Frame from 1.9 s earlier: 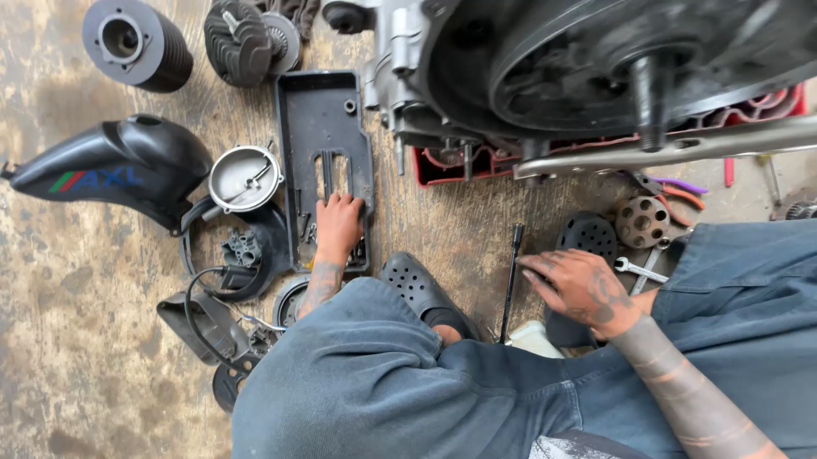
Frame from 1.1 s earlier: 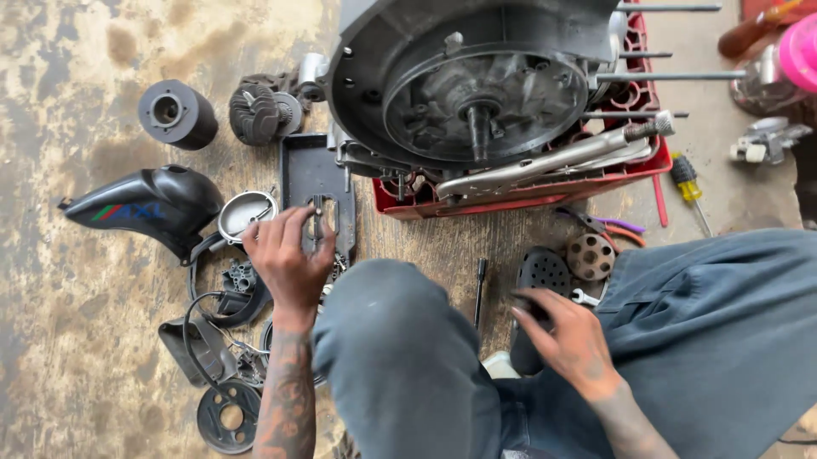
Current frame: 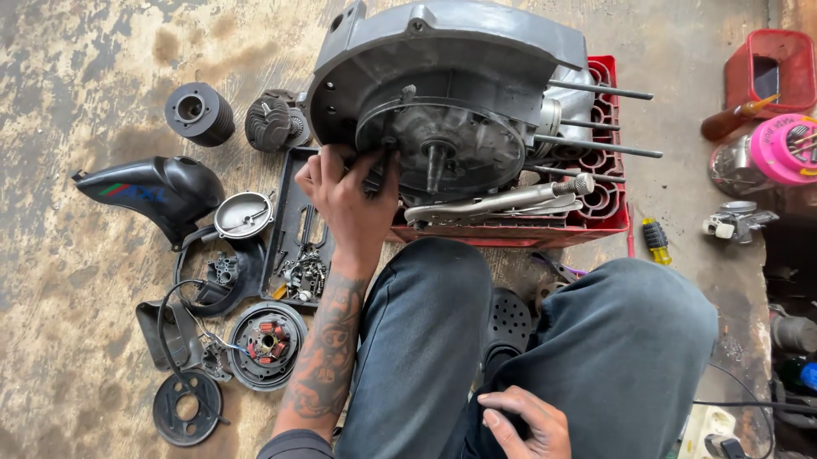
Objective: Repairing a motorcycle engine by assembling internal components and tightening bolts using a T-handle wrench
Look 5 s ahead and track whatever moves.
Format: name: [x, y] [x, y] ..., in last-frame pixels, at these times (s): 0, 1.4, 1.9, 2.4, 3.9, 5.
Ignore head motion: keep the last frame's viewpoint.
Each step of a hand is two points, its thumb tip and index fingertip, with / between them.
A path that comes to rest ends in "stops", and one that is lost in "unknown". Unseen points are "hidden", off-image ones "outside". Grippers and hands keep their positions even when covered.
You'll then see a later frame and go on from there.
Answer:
long steel socket: [513, 421] hidden hidden hidden hidden [591, 438]
left hand: [397, 158]/[386, 150] [388, 149]/[377, 145] [382, 149]/[370, 144] [383, 146]/[371, 148] [372, 164]/[360, 161] unknown
right hand: [487, 418]/[483, 402] [454, 420]/[444, 406] [457, 413]/[449, 400] [456, 414]/[446, 399] [450, 439]/[445, 422] [603, 438]/[610, 429]

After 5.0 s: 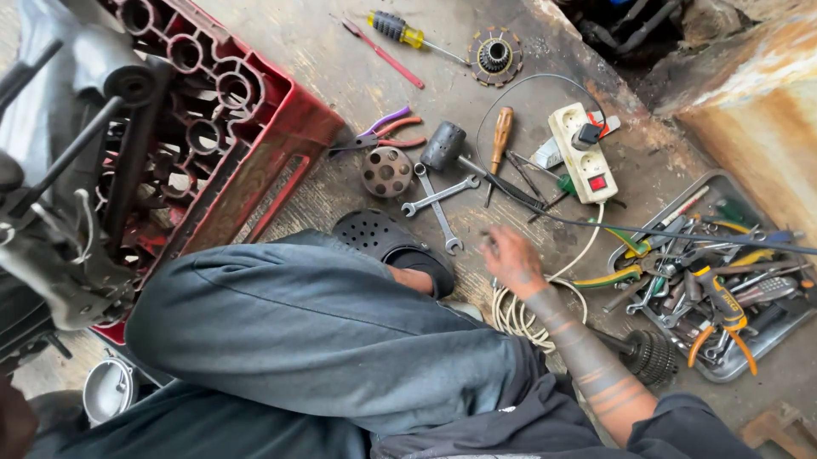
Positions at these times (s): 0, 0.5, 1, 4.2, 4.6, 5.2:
T-handle socket wrench: hidden hidden hidden [251, 345] [212, 379] outside
black rubber mallet: [475, 167] [456, 165] [453, 183] hidden hidden hidden
long steel socket: [492, 244] [490, 267] [490, 267] hidden hidden hidden
right hand: [482, 246]/[482, 233] [508, 214]/[516, 189] [496, 243]/[504, 224] unknown

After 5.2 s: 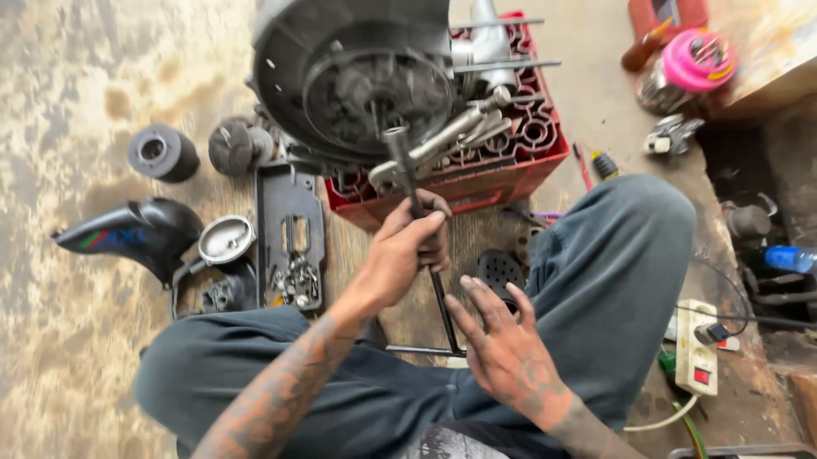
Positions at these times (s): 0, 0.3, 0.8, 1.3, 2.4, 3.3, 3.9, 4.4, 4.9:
T-handle socket wrench: [425, 249] [415, 251] [430, 239] [425, 228] [420, 252] [421, 259] [424, 252] [423, 235] [412, 245]
left hand: [435, 218]/[444, 214] [419, 193]/[426, 191] [414, 179]/[439, 172] [408, 169]/[434, 157] [409, 194]/[443, 162] [406, 198]/[439, 170] [410, 196]/[440, 178] [416, 191]/[440, 162] [412, 184]/[437, 158]
right hand: [469, 344]/[448, 295] [451, 410]/[443, 330] [463, 390]/[444, 332] [457, 391]/[431, 317] [414, 390]/[403, 311] [452, 402]/[483, 366] [440, 385]/[472, 361] [441, 381]/[421, 377] [440, 381]/[414, 356]

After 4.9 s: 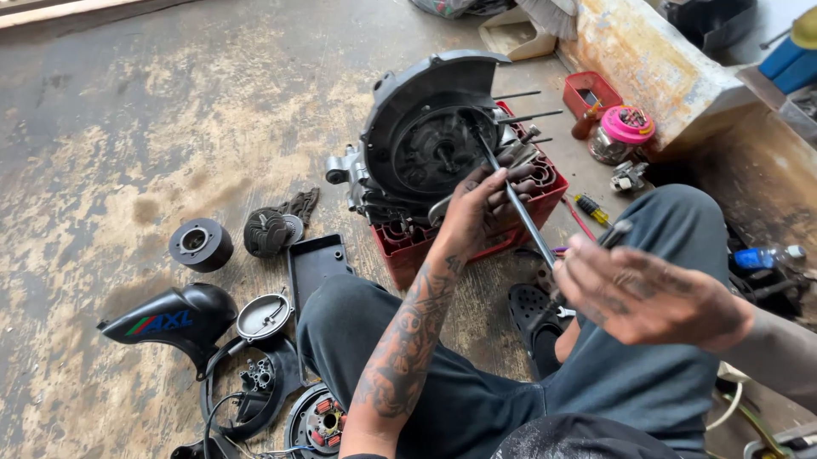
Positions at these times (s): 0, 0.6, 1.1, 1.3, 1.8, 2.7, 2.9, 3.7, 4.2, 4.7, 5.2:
T-handle socket wrench: [517, 201] [526, 209] [532, 215] [526, 214] [525, 212] [531, 216] [527, 210] [521, 221] [526, 213] [531, 210] [534, 209]
left hand: [497, 175]/[507, 160] [508, 189]/[512, 178] [509, 186]/[509, 175] [508, 184]/[508, 177] [503, 185]/[514, 171] [516, 200]/[519, 172] [510, 192]/[514, 172] [512, 191]/[509, 189] [510, 189]/[520, 179] [515, 188]/[525, 178] [512, 187]/[521, 172]
right hand: [579, 270]/[555, 254] [565, 301]/[561, 283] [594, 288]/[584, 267] [546, 318]/[582, 295] [553, 318]/[582, 276] [598, 305]/[575, 328] [600, 334]/[628, 282] [546, 333]/[575, 324] [597, 361]/[594, 281] [576, 328]/[595, 277] [599, 305]/[580, 320]

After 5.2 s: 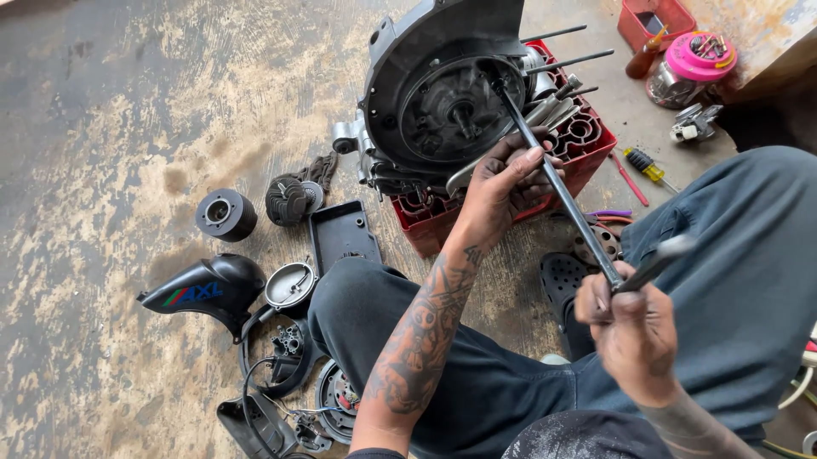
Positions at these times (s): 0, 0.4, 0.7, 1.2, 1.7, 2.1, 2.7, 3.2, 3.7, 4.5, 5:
right hand: [625, 295]/[603, 308] [624, 303]/[692, 266] [588, 317]/[613, 261] [594, 303]/[630, 268] [637, 303]/[709, 267] [596, 287]/[634, 283] [642, 292]/[651, 247] [638, 297]/[613, 315] [685, 274]/[665, 265] [673, 274]/[617, 277] [619, 283]/[670, 258]

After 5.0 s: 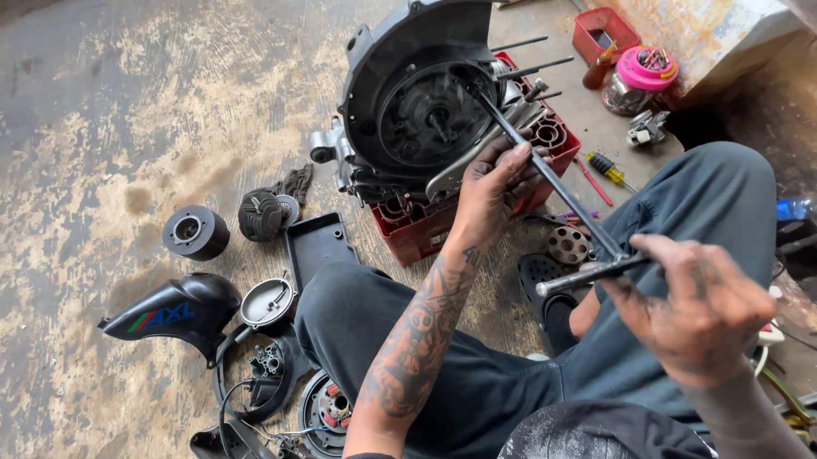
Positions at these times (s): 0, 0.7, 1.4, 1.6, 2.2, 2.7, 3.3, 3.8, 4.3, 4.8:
T-handle socket wrench: [544, 170] [544, 181] [478, 213] [472, 212] [458, 225] [465, 219] [460, 223] [443, 220] [453, 223] [447, 236]
left hand: [519, 151]/[528, 141] [532, 169]/[538, 165] [461, 196]/[467, 188] [453, 195]/[463, 185] [436, 189]/[456, 169] [442, 195]/[457, 187] [431, 193]/[453, 184] [435, 210]/[452, 192] [439, 210]/[450, 204] [449, 209]/[442, 215]
right hand: [600, 261]/[644, 234] [589, 283]/[593, 263] [531, 291]/[522, 271] [534, 296]/[513, 272] [489, 333]/[489, 314] [548, 291]/[575, 282] [502, 313]/[484, 332] [484, 293]/[456, 314] unknown

